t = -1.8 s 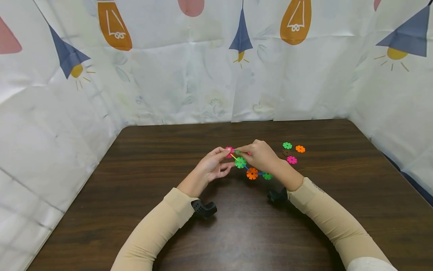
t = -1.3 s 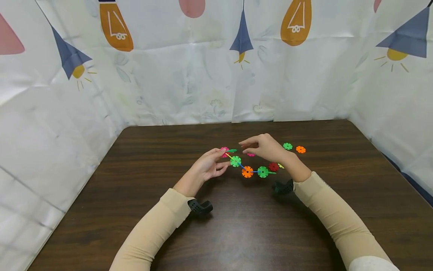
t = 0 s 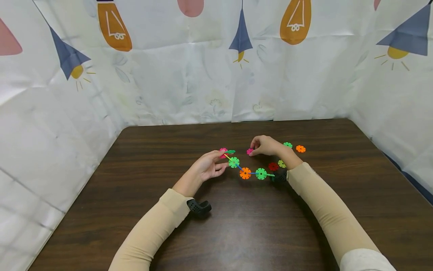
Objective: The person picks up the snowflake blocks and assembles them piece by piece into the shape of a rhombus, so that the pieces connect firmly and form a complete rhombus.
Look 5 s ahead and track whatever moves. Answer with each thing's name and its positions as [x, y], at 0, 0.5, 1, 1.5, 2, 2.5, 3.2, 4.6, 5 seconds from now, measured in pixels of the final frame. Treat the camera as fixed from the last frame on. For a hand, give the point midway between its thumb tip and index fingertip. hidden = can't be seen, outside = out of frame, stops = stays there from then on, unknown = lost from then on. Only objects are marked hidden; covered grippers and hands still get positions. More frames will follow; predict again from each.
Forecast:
dark green snowflake block: [231, 151] [230, 150] [231, 151] [232, 151] [233, 152] [233, 152] [234, 153] [230, 165] [228, 163]
pink snowflake block: [250, 151] [252, 151] [249, 145] [244, 148] [242, 150] [241, 151] [242, 152] [236, 159] [234, 157]
left hand: [217, 153] [216, 151] [217, 151] [218, 152] [220, 152] [222, 152] [224, 153] [231, 160] [227, 159]
right hand: [246, 153] [245, 151] [243, 145] [238, 148] [235, 150] [234, 151] [234, 152] [228, 160] [234, 151]

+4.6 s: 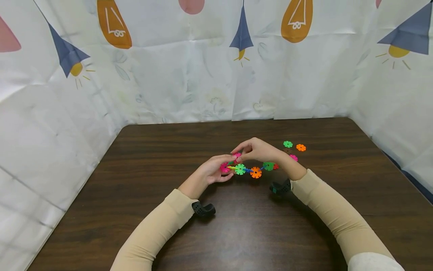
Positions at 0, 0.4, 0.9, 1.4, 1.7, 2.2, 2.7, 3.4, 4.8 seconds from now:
multicolored snowflake block chain: [247, 170] [245, 168] [238, 161] [234, 159] [234, 159] [236, 160] [238, 160] [241, 161] [244, 166]
dark green snowflake block: [231, 163] [229, 162] [221, 158] [217, 156] [217, 156] [219, 156] [222, 158] [223, 157] [227, 161]
pink snowflake block: [237, 157] [235, 156] [226, 151] [221, 149] [222, 150] [224, 151] [226, 151] [228, 151] [233, 155]
light green snowflake block: [288, 144] [288, 144] [288, 144] [288, 145] [287, 144] [287, 143] [287, 142] [272, 134] [241, 146]
left hand: [231, 158] [228, 157] [219, 152] [214, 150] [214, 150] [215, 150] [217, 151] [219, 151] [224, 155]
right hand: [229, 159] [235, 150] [256, 139] [278, 143] [282, 143] [284, 144] [283, 141] [268, 133] [234, 145]

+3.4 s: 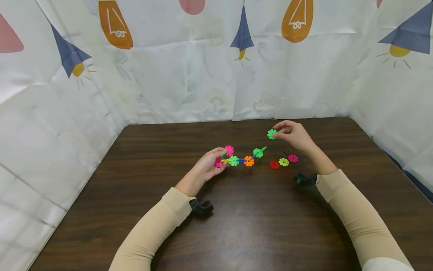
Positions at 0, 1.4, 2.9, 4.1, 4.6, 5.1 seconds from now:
multicolored snowflake block chain: [241, 160] [245, 165] [245, 169] [249, 169] [247, 166] [242, 163]
dark green snowflake block: [224, 157] [228, 160] [229, 161] [233, 167] [231, 169] [226, 166]
pink snowflake block: [229, 151] [233, 154] [235, 156] [239, 160] [235, 160] [229, 158]
light green snowflake block: [272, 134] [241, 146] [241, 151] [242, 153] [237, 153] [230, 150]
left hand: [220, 151] [225, 154] [227, 155] [231, 158] [230, 158] [226, 155]
right hand: [268, 133] [235, 145] [237, 151] [237, 153] [242, 147] [272, 139]

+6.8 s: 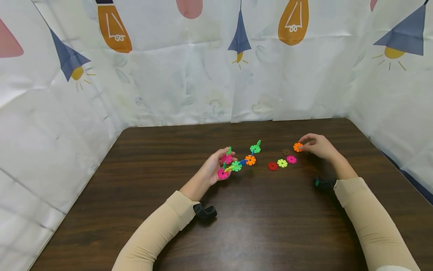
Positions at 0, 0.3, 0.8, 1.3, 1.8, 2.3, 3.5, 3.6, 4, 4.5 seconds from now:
orange snowflake block: [298, 147] [296, 143] [278, 141] [261, 140] [245, 143] [239, 143] [238, 143] [238, 141] [236, 145] [234, 147]
right hand: [294, 146] [291, 141] [274, 139] [257, 138] [239, 141] [234, 140] [233, 140] [234, 139] [232, 142] [247, 135]

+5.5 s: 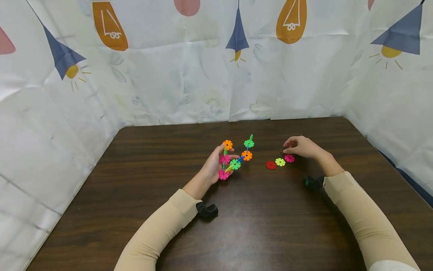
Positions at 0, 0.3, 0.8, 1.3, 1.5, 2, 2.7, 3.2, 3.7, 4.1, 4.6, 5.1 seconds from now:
multicolored snowflake block chain: [237, 160] [238, 160] [238, 160] [239, 162] [239, 162] [240, 163] [241, 165] stops
dark green snowflake block: [224, 167] [225, 167] [226, 168] [227, 170] [228, 170] [228, 171] [230, 171] [230, 174] [229, 175] [232, 177] [232, 178] [235, 179]
pink snowflake block: [225, 160] [226, 160] [227, 160] [228, 162] [229, 162] [230, 163] [231, 164] [233, 166] [233, 169] stops
light green snowflake block: [225, 152] [226, 152] [228, 153] [229, 155] [229, 155] [230, 155] [232, 156] [233, 159] [233, 160] stops
orange snowflake block: [227, 145] [228, 145] [230, 145] [231, 146] [231, 147] [232, 148] [234, 149] [237, 151] [237, 153] [234, 154] [231, 154] [231, 154]
brown snowflake block: [284, 151] [284, 151] [283, 149] [276, 140] [269, 139] [253, 139] [243, 144] [242, 147] [241, 149] [239, 150] [236, 150] [235, 149]
left hand: [223, 149] [224, 149] [225, 149] [227, 150] [227, 150] [228, 151] [230, 152] [233, 155] stops
right hand: [279, 150] [280, 151] [279, 149] [272, 140] [265, 138] [250, 139] [238, 146] [238, 149] [237, 151] [237, 150] [252, 145] [273, 159]

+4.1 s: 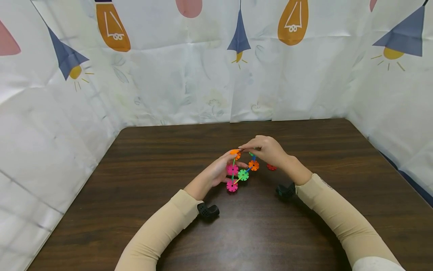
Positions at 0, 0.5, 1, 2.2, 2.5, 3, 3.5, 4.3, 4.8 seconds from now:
yellow snowflake block: [281, 163] [281, 163] [280, 163] [268, 145] [258, 142] [247, 146] [245, 146] [245, 148] [248, 149]
right hand: [238, 151] [253, 146] [274, 160] [263, 144] [253, 140] [241, 143] stops

